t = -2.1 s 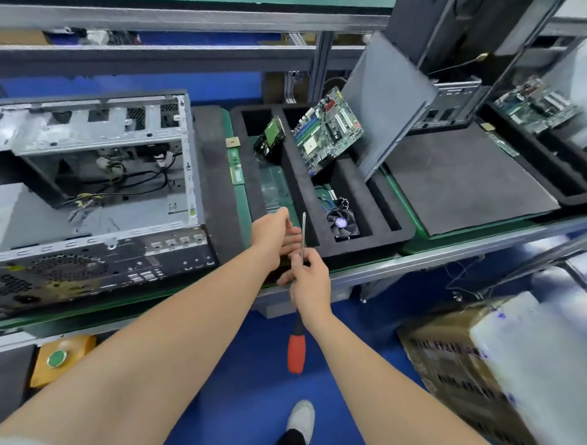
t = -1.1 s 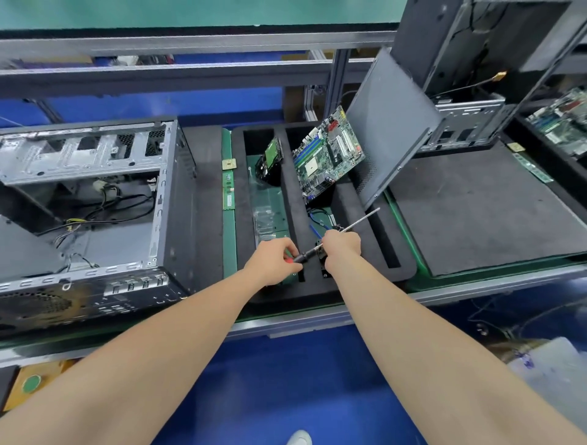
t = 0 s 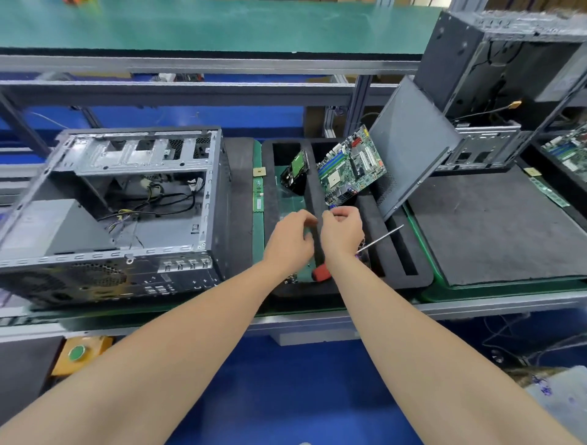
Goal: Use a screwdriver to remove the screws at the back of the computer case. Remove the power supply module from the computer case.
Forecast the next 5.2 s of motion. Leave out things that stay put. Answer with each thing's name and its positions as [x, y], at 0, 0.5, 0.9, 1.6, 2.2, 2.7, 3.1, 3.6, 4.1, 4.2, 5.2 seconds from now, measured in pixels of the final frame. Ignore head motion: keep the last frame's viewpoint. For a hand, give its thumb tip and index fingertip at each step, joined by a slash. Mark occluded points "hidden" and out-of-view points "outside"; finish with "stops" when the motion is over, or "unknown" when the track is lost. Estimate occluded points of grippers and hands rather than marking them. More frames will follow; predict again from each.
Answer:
gray power supply module: [57, 234] [57, 234] [96, 236] [108, 235] [108, 235] [106, 229] [106, 224] [104, 217] stops
left hand: [305, 234]/[314, 221] [67, 196]/[84, 181] [23, 216]/[24, 209] [38, 206]/[26, 205] [40, 202]/[21, 200] [37, 200]/[21, 200] [36, 200]/[27, 204] [27, 198]/[21, 204] [40, 199]/[35, 206] [35, 197]/[34, 205] [37, 197]/[30, 208]
right hand: [328, 216]/[332, 214] [109, 186]/[106, 185] [52, 192]/[99, 209] [54, 190]/[107, 197] [60, 188]/[107, 196] [48, 185]/[109, 199] [55, 179]/[93, 202] [59, 177]/[111, 195] [59, 179]/[103, 206] [53, 183]/[93, 215] [84, 256]/[82, 173]

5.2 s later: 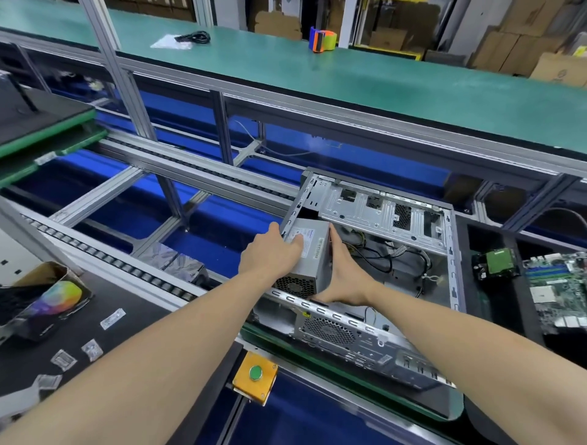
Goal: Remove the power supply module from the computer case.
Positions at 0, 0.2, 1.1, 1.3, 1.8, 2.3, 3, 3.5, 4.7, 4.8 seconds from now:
gray power supply module: [307, 255] [312, 256] [342, 270] [339, 266] [346, 270] [361, 266] [412, 282] [425, 282] [394, 295] [394, 297]
left hand: [299, 235]/[280, 237] [307, 236]/[281, 215] [319, 243]/[324, 247] [295, 247]/[321, 241] [304, 257]/[317, 256] [314, 265]/[317, 229] [304, 226]/[311, 218] [325, 259]/[330, 260] [363, 267]/[362, 266] [367, 264]/[367, 265]
right hand: [308, 299]/[329, 221] [313, 301]/[332, 223] [320, 247]/[353, 254] [308, 245]/[359, 254] [331, 270]/[348, 264] [386, 282]/[356, 215] [453, 307]/[417, 224] [455, 298]/[420, 224] [406, 317]/[385, 253] [405, 318]/[385, 254]

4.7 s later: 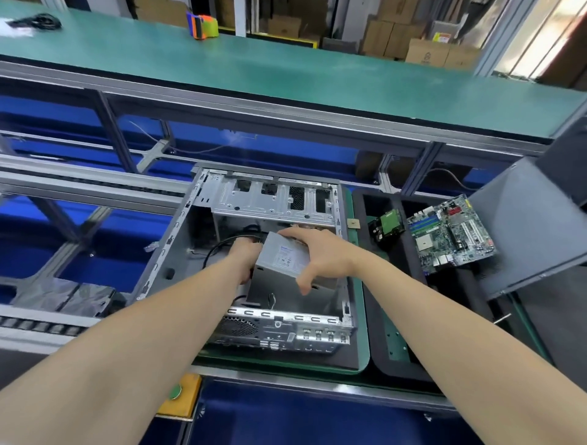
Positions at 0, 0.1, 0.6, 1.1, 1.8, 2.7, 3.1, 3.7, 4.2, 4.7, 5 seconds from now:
gray power supply module: [289, 273] [289, 276] [287, 275] [281, 263] [342, 200] [453, 245] [446, 260] [439, 260] [435, 263] [435, 264] [416, 249]
left hand: [266, 253]/[266, 252] [269, 250]/[270, 250] [232, 243]/[241, 236] [232, 223]/[251, 221] [365, 141]/[354, 143] [439, 202]/[439, 202] [411, 222]/[425, 222] [402, 222]/[426, 225] [379, 248]/[364, 242] [384, 237]/[382, 231] [383, 226]/[377, 222]
right hand: [298, 292]/[278, 236] [298, 293]/[279, 237] [313, 289]/[276, 232] [304, 271]/[274, 212] [367, 221]/[382, 153] [446, 237]/[461, 201] [431, 254]/[441, 223] [417, 235]/[430, 215] [419, 235]/[432, 222] [414, 235]/[431, 220] [401, 222]/[416, 213]

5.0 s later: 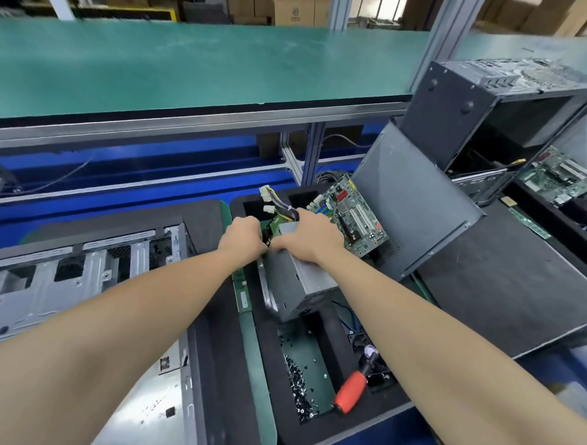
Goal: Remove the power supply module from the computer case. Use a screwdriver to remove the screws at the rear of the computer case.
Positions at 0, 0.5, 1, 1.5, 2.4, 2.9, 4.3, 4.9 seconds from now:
red-handled screwdriver: [364, 370] [364, 370] [364, 370] [364, 370] [364, 370] [364, 370] [370, 343] [226, 352]
gray power supply module: [298, 275] [290, 279] [290, 286] [288, 286] [291, 276] stops
left hand: [262, 248]/[253, 246] [257, 232]/[255, 248] [249, 260]/[262, 262] [254, 235]/[263, 231] [1, 312]/[47, 292] outside [378, 392]/[364, 382] [197, 407]/[205, 417]
right hand: [273, 247]/[293, 223] [259, 252]/[285, 230] [254, 251]/[287, 236] [261, 243]/[295, 221] [152, 288]/[147, 268] [102, 359]/[103, 360] [380, 332]/[378, 331] [222, 329]/[208, 335]

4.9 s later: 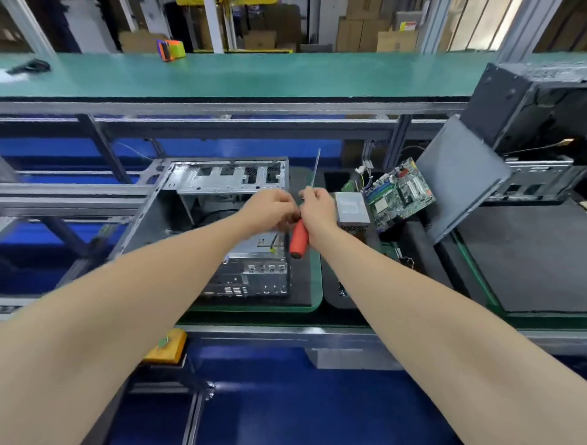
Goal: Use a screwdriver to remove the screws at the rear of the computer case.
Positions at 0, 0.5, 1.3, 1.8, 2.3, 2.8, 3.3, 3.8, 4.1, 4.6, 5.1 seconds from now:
red-handled screwdriver: [306, 209] [169, 263] [143, 393] [157, 396] [154, 395] [146, 394] [182, 384] [144, 387] [165, 390] [149, 388] [174, 384]
left hand: [292, 214]/[295, 219] [194, 217]/[197, 227] [198, 267]/[211, 246] [213, 261]/[213, 247] [210, 258]/[213, 246] [209, 259]/[214, 245] [206, 258]/[215, 249] [208, 257]/[215, 248] [212, 261]/[215, 248] [214, 262]/[215, 247] [212, 267]/[204, 251]
right hand: [308, 192]/[299, 196] [194, 228]/[183, 244] [186, 319]/[172, 364] [196, 321]/[182, 366] [193, 318]/[181, 362] [190, 310]/[172, 337] [209, 315]/[201, 328] [188, 305]/[165, 308] [199, 314]/[190, 324] [191, 312]/[174, 315] [201, 317]/[199, 319]

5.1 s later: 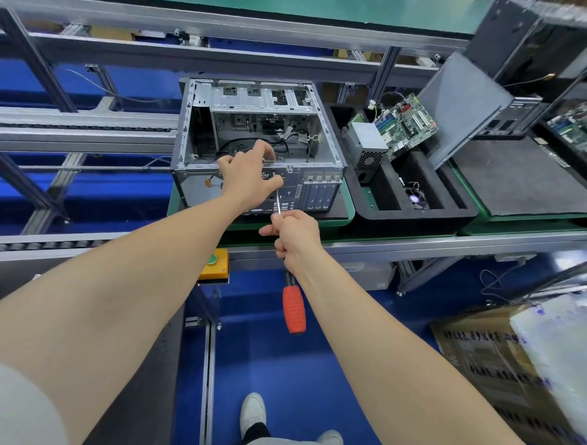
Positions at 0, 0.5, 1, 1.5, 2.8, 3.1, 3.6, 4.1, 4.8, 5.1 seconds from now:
red-handled screwdriver: [287, 261] [283, 257] [290, 259] [291, 255] [288, 265] [291, 239] [289, 261] [295, 263] [299, 261] [294, 267]
right hand: [277, 220]/[275, 222] [274, 212]/[263, 211] [277, 215]/[275, 217] [279, 210]/[267, 208] [278, 213]/[265, 212] [284, 223]/[283, 224] [277, 211]/[264, 203] [283, 217]/[281, 221] [289, 221]/[286, 220] [282, 217]/[274, 217]

